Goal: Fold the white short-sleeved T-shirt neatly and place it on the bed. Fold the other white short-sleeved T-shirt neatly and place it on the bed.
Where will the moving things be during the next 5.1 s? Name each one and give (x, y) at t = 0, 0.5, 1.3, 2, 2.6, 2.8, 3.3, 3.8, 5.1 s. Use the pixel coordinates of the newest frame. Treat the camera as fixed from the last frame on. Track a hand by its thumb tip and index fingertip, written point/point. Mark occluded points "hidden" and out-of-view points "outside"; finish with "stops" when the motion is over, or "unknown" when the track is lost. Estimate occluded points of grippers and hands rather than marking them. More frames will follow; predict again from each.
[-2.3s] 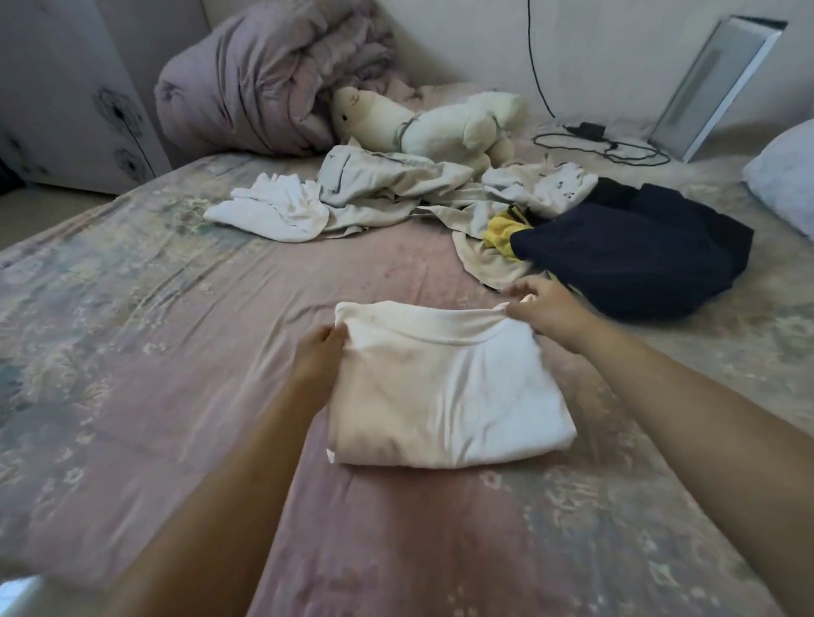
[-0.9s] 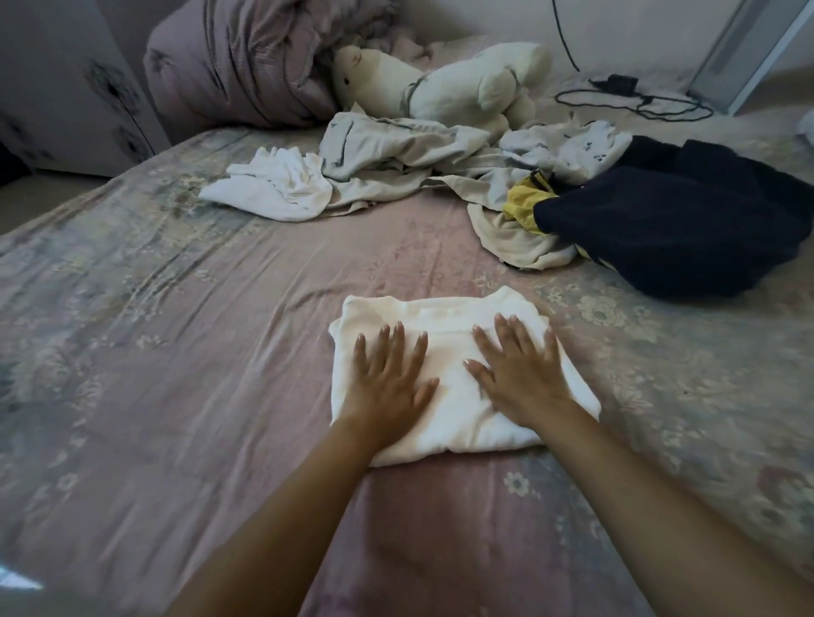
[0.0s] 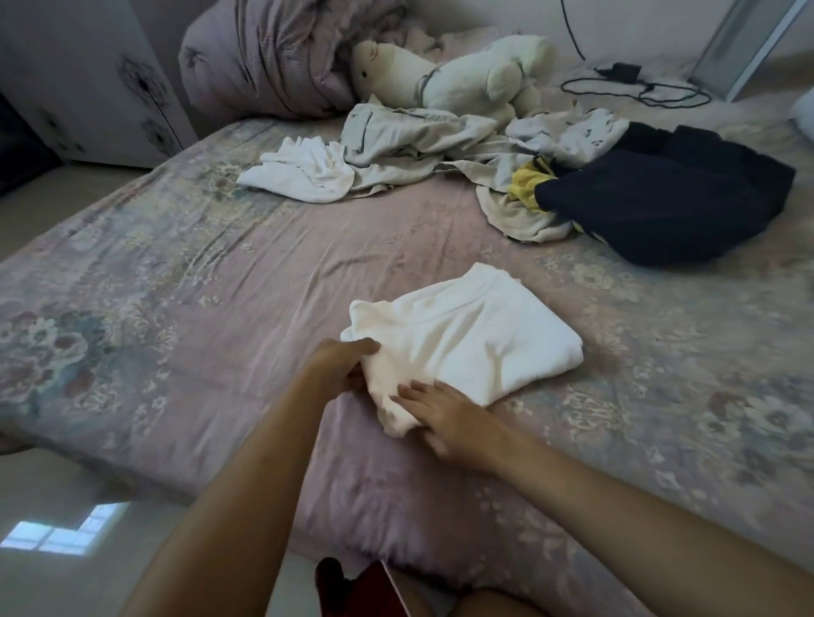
white short-sleeved T-shirt: (463, 341) (475, 350) (483, 362) (478, 357) (477, 354) (486, 353) (237, 270) (190, 288) (190, 288)
white V-neck short-sleeved T-shirt: (299, 170) (299, 170) (299, 170) (299, 170) (299, 170) (299, 170) (299, 170) (299, 170) (323, 173)
left hand: (378, 349)/(370, 356) (415, 290)/(407, 292) (499, 331)/(499, 299) (484, 361)/(476, 347) (452, 404)/(466, 376) (452, 387)/(475, 367) (210, 303)/(226, 266) (301, 284)/(300, 266) (325, 242)/(312, 225)
right hand: (420, 437)/(397, 412) (472, 360)/(474, 371) (528, 364)/(518, 326) (499, 377)/(501, 334) (508, 365)/(517, 312) (498, 366)/(511, 319) (256, 262)/(261, 223) (306, 305)/(311, 291) (367, 215)/(364, 203)

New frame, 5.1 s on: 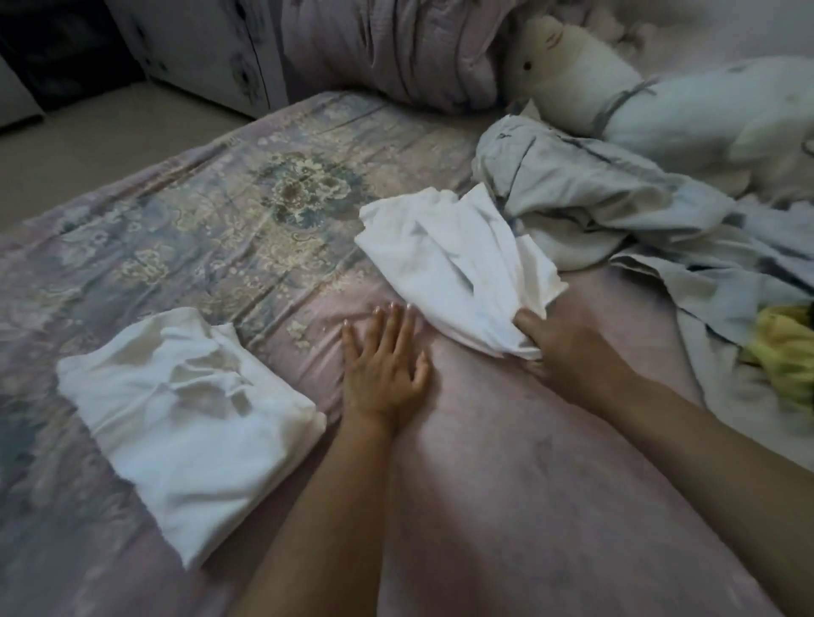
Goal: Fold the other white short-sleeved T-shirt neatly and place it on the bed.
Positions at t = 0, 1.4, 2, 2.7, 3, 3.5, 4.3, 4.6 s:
white V-neck short-sleeved T-shirt: (458, 267) outside outside outside outside hidden hidden hidden
left hand: (420, 362)/(405, 316) outside outside outside outside unknown
right hand: (508, 351)/(509, 330) outside outside outside outside unknown

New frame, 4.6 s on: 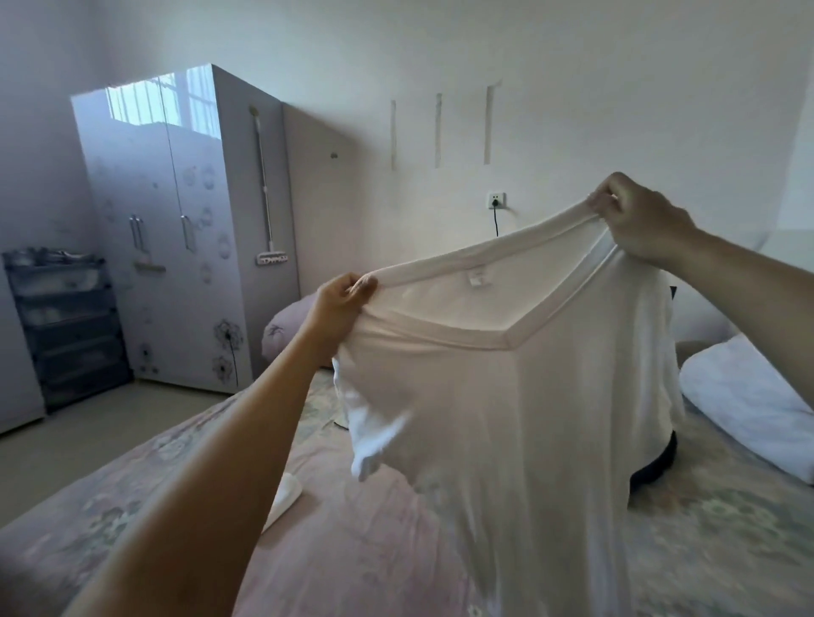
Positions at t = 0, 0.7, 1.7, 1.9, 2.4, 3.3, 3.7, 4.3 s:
white V-neck short-sleeved T-shirt: (521, 452) (483, 409) (455, 479) (436, 511) (445, 550) (449, 543) (443, 534) (437, 526)
left hand: (373, 280)/(369, 294) (350, 196)/(345, 217) (364, 325)/(351, 330) (381, 400)/(365, 405) (388, 447)/(375, 448) (341, 475)/(328, 479) (326, 472)/(334, 467) (335, 482)/(328, 470)
right hand: (592, 192)/(596, 207) (609, 210)/(637, 209) (514, 329)/(532, 332) (487, 406)/(494, 406) (474, 451)/(492, 449) (343, 526)/(351, 509) (375, 479)/(365, 486) (371, 472)/(370, 483)

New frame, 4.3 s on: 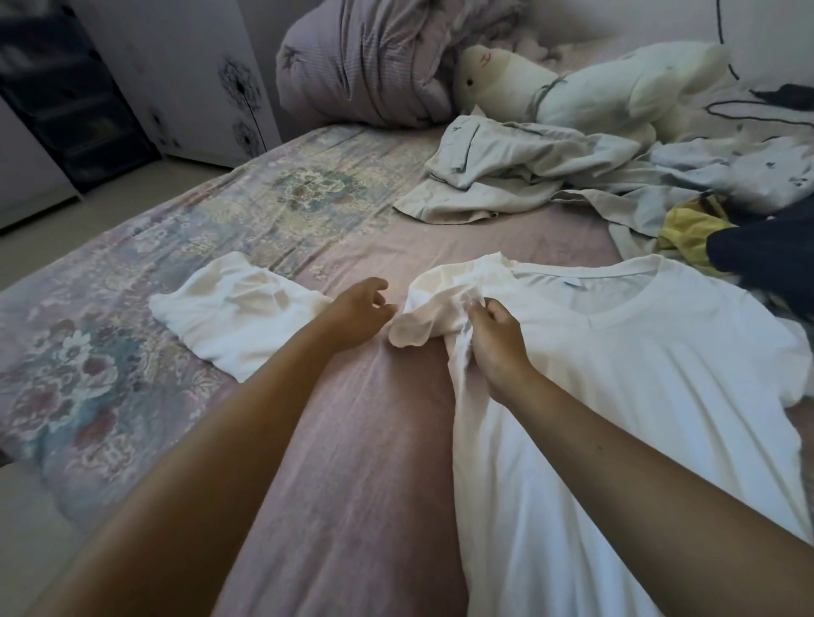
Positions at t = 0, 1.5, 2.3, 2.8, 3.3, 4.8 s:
white V-neck short-sleeved T-shirt: (623, 426) (582, 446) (562, 436) (556, 433) (570, 431) (558, 435)
left hand: (400, 311)/(386, 288) (582, 348)/(559, 306) outside/(799, 372) (762, 342)/(763, 367) (808, 364)/(813, 333) (807, 412)/(786, 361)
right hand: (472, 302)/(472, 325) (777, 359)/(765, 337) outside (787, 345)/(788, 316) outside outside

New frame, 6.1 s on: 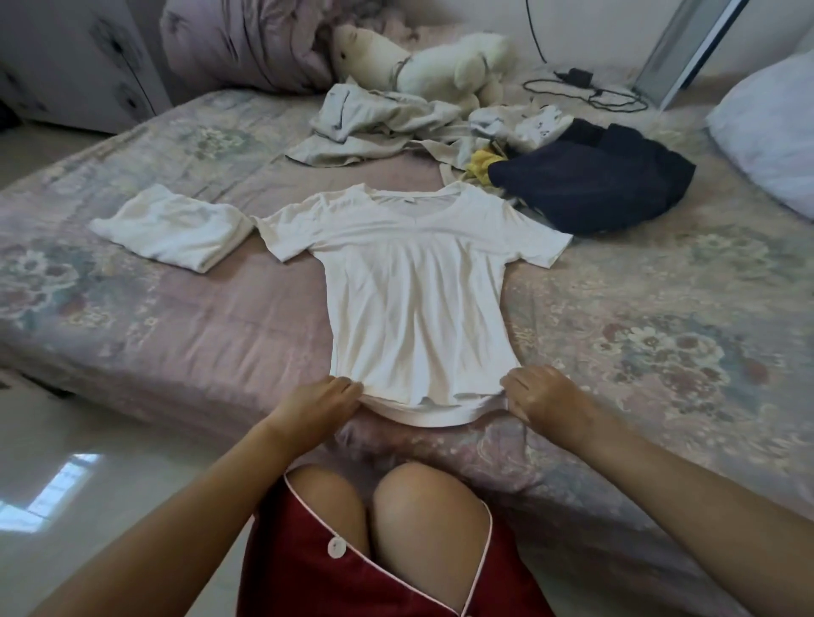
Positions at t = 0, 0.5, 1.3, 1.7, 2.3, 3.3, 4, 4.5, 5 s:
left hand: (350, 404)/(344, 406) (355, 392)/(340, 396) (313, 391)/(317, 380) (286, 391)/(298, 385) (274, 426)/(289, 426) (372, 263)/(360, 246) (279, 230)/(287, 222) (277, 204)/(272, 199) (368, 175)/(363, 190)
right hand: (513, 389)/(513, 391) (515, 380)/(517, 380) (570, 393)/(564, 392) (555, 398)/(550, 388) (563, 423)/(553, 426) (451, 273)/(459, 250) (308, 277)/(314, 255) (311, 289)/(321, 276) (379, 212)/(379, 218)

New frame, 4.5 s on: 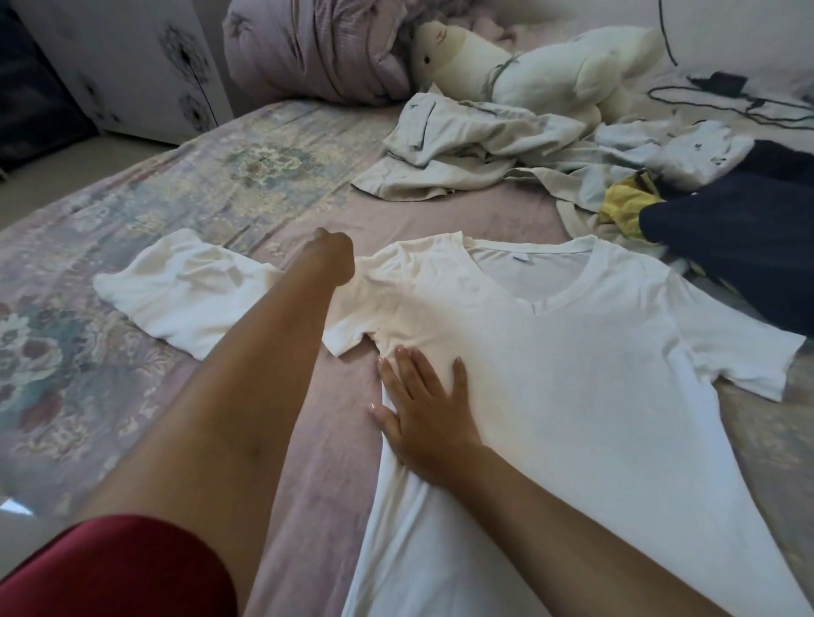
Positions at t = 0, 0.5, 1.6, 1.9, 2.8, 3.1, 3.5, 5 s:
white V-neck short-sleeved T-shirt: (553, 426) (553, 417) (550, 413) (551, 397) (559, 409) (559, 410) (534, 415) (543, 427)
left hand: (335, 261)/(330, 251) (475, 230)/(463, 249) (451, 350)/(457, 338) (441, 357)/(433, 306) (459, 358)/(461, 317) (466, 340)/(438, 301) (525, 330)/(498, 284) (566, 285)/(557, 263)
right hand: (378, 407)/(391, 377) (490, 290)/(483, 291) (459, 269)/(464, 271) (450, 254)/(455, 262) (466, 272)/(485, 291) (450, 305)/(442, 277) (660, 310)/(682, 284) (596, 339)/(590, 304)

